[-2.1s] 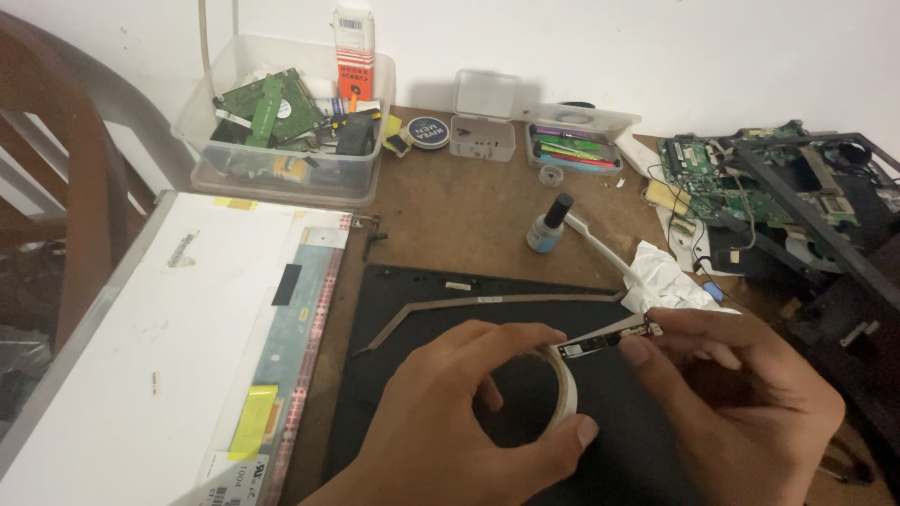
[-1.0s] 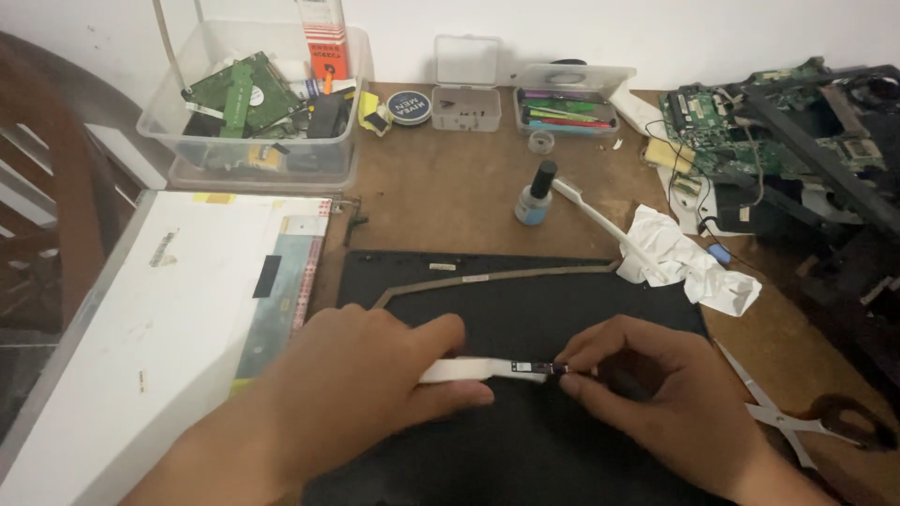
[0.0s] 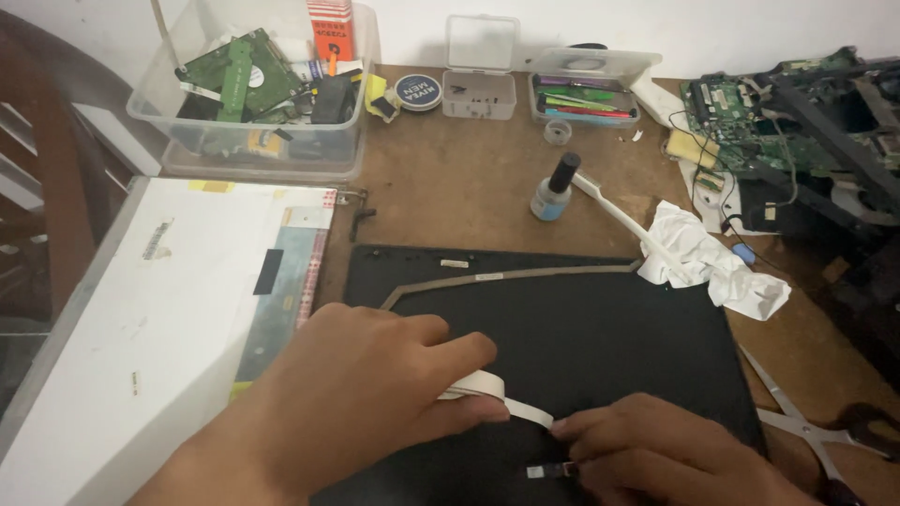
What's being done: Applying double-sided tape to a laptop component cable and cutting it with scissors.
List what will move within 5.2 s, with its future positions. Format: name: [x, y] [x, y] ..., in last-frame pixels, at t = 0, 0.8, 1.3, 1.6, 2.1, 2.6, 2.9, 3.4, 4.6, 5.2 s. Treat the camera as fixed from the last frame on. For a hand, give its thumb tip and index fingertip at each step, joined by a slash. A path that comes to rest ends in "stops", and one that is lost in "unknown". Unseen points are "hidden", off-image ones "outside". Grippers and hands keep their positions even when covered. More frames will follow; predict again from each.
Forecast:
white double-sided tape roll: [467, 388] [388, 389] [449, 388] [500, 406] hidden hidden hidden hidden hidden hidden
small narrow webcam circuit board: [554, 469] [556, 454] [566, 460] [587, 469] [529, 405] [521, 414] [524, 428] [520, 423] stops
left hand: [497, 412]/[457, 379] [384, 405]/[378, 396] [445, 434]/[465, 427] [452, 447]/[435, 435] [448, 433]/[448, 421] [463, 430]/[447, 424] [468, 428]/[434, 432] [477, 425]/[433, 426] [480, 429]/[426, 440] [469, 432]/[416, 447]
right hand: [599, 489]/[598, 475] [598, 477]/[594, 459] [617, 483]/[605, 468] [638, 489]/[632, 480] [566, 435]/[553, 405] [561, 440]/[547, 418] [569, 452]/[545, 432] [549, 442]/[544, 426] [548, 437]/[541, 426] [544, 435]/[538, 424]

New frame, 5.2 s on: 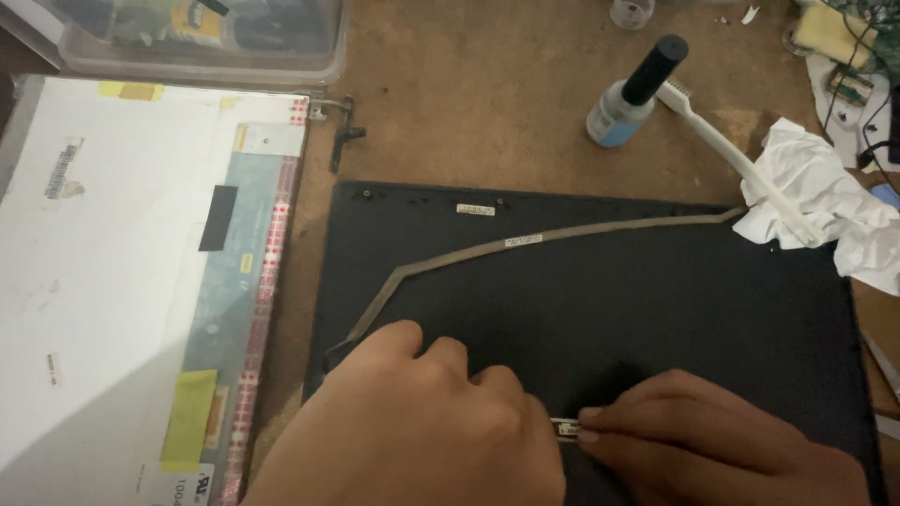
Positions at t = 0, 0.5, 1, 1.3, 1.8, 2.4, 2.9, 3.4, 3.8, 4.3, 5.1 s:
left hand: [497, 424]/[429, 448] [502, 436]/[439, 448] [517, 425]/[441, 446] [508, 421]/[436, 446] [517, 428]/[436, 444] [515, 426]/[437, 446] [517, 427]/[441, 443] [513, 443]/[441, 454] [514, 448]/[446, 448] [504, 457]/[441, 443] [483, 434]/[438, 432]
right hand: [602, 445]/[593, 426] [599, 457]/[584, 428] [611, 475]/[590, 435] [610, 476]/[586, 436] [613, 477]/[584, 436] [616, 479]/[584, 435] [607, 458]/[583, 420] [603, 449]/[588, 416] [605, 462]/[586, 420] [603, 453]/[583, 420] [651, 465]/[621, 416]

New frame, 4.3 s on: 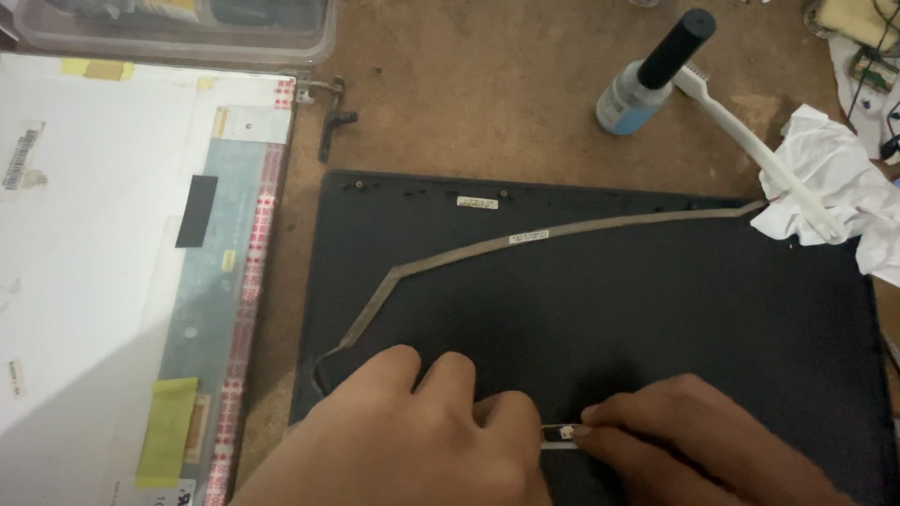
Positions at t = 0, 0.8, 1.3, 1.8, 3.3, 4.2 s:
white double-sided tape roll: hidden hidden hidden [459, 476] [345, 490] [406, 466]
small narrow webcam circuit board: [554, 434] [555, 428] [563, 429] [549, 475] [542, 458] [545, 256]
black-handled scissors: [899, 424] [899, 424] [899, 424] [899, 424] hidden [726, 364]
left hand: [506, 467]/[441, 452] [485, 442]/[437, 441] [480, 478]/[454, 467] [441, 486]/[441, 459] [436, 465]/[470, 362] [416, 386]/[553, 287]
right hand: [608, 463]/[587, 428] [658, 476]/[627, 425] [787, 389]/[780, 359] outside unknown

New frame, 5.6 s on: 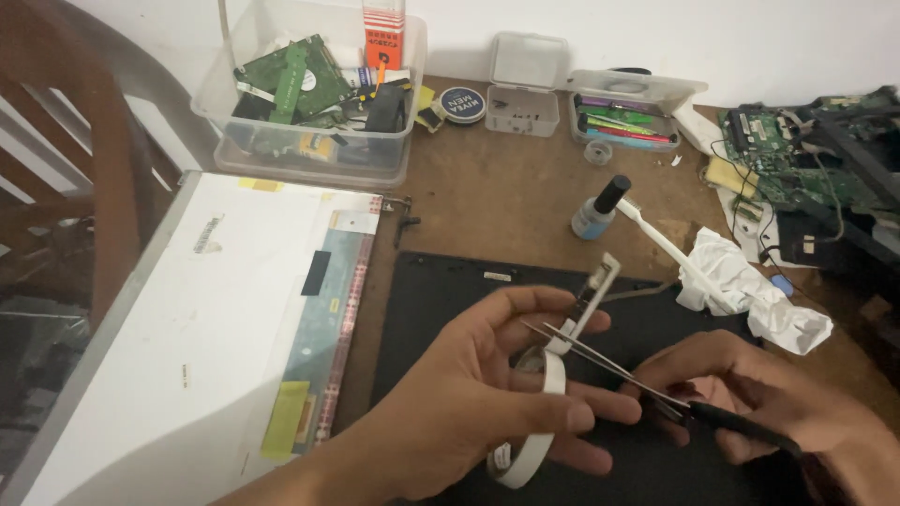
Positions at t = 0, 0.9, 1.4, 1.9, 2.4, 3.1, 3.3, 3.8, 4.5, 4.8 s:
white double-sided tape roll: [526, 419] [533, 419] [544, 427] [546, 423] [551, 420] [552, 415] [553, 417] [552, 415] [574, 416] [570, 413]
small narrow webcam circuit board: [585, 299] [569, 308] [595, 316] [597, 312] [597, 314] [595, 327] [595, 324] [587, 310] [618, 331] [614, 330]
black-handled scissors: [661, 398] [667, 399] [704, 411] [704, 412] [712, 417] [709, 413] [711, 418] [733, 421] [716, 420] [718, 423]
left hand: [579, 398]/[583, 308] [590, 418]/[589, 315] [619, 452]/[614, 326] [613, 443]/[614, 322] [616, 439]/[616, 327] [618, 451]/[615, 338] [607, 459]/[620, 350] [605, 457]/[616, 346] [629, 491]/[640, 367] [637, 492]/[636, 365]
right hand: [721, 437]/[663, 372] [707, 435]/[657, 387] [725, 433]/[668, 402] [735, 431]/[672, 407] [763, 450]/[693, 403] [741, 467]/[668, 381] [742, 487]/[662, 388] [763, 502]/[677, 395] [767, 484]/[690, 393] [744, 441]/[689, 390]

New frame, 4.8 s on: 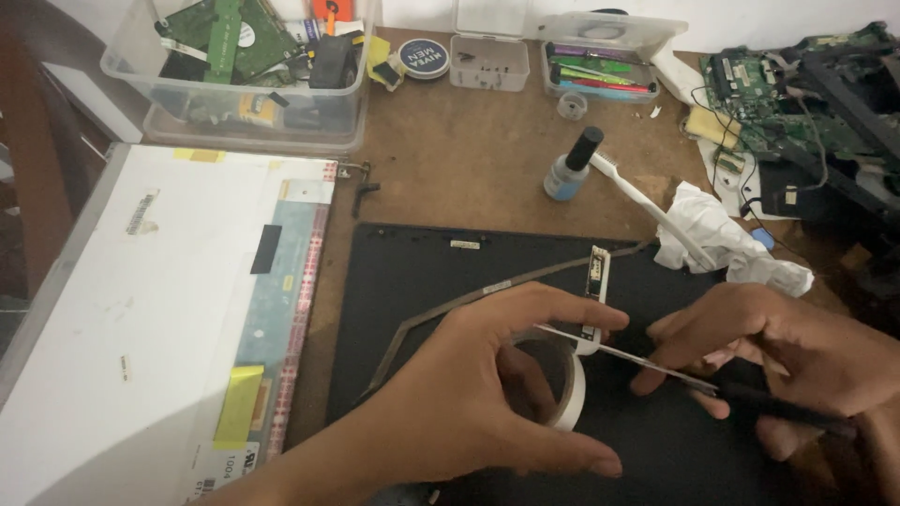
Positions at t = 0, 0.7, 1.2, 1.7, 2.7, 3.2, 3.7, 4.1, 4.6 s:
white double-sided tape roll: [546, 389] [536, 395] [538, 413] [537, 421] [534, 428] stops
small narrow webcam circuit board: [593, 295] [591, 296] [595, 303] [601, 316] stops
black-handled scissors: [699, 384] [683, 374] [682, 376] [691, 384] [701, 397] stops
left hand: [618, 476]/[617, 333] [617, 471]/[605, 321] [604, 456]/[599, 322] [602, 471]/[611, 342] [594, 486]/[616, 349] stops
right hand: [725, 401]/[670, 352] [709, 362]/[673, 358] [711, 351]/[689, 351] [712, 368]/[692, 351] [752, 450]/[658, 389] [780, 462]/[662, 383] [776, 458]/[656, 383] [770, 477]/[654, 398] [773, 472]/[655, 401]

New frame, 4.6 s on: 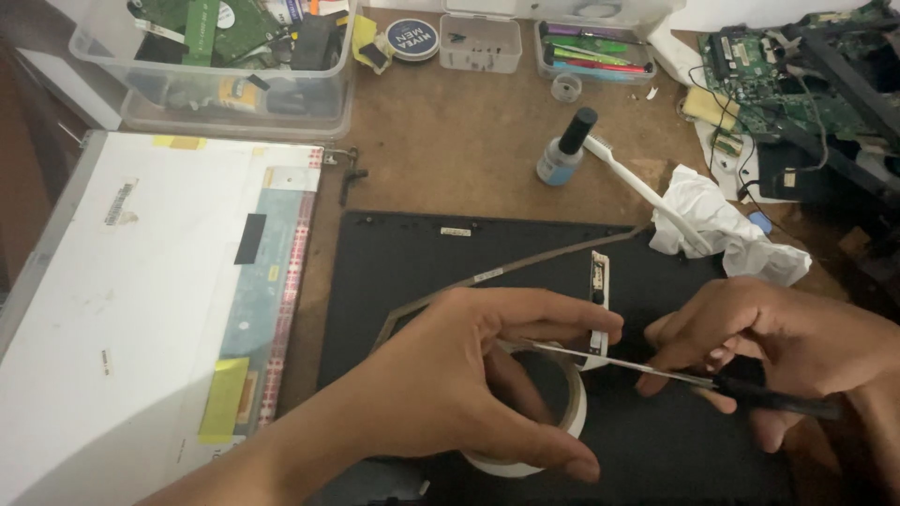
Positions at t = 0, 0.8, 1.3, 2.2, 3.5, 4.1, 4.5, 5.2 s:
white double-sided tape roll: [527, 413] [511, 412] [502, 417] [559, 427] [617, 394] [612, 427] [670, 359] [712, 284]
small narrow webcam circuit board: [599, 302] [592, 287] [567, 260] [587, 280] [528, 339] [515, 341] [422, 262] [406, 254]
black-handled scissors: [693, 379] [765, 377] [714, 277] [756, 295] stops
left hand: [588, 474]/[608, 332] [564, 472]/[600, 312] [566, 473]/[579, 282] [581, 442]/[598, 307] [555, 379]/[472, 287] [546, 359]/[488, 259] [453, 265]/[403, 198] [439, 251]/[388, 188]
right hand: [769, 452]/[651, 384] [827, 443]/[705, 362] [734, 321]/[732, 282] [591, 419]/[551, 328] [604, 384]/[582, 360] [610, 374]/[577, 374] [748, 339]/[679, 295] [773, 303]/[752, 233]

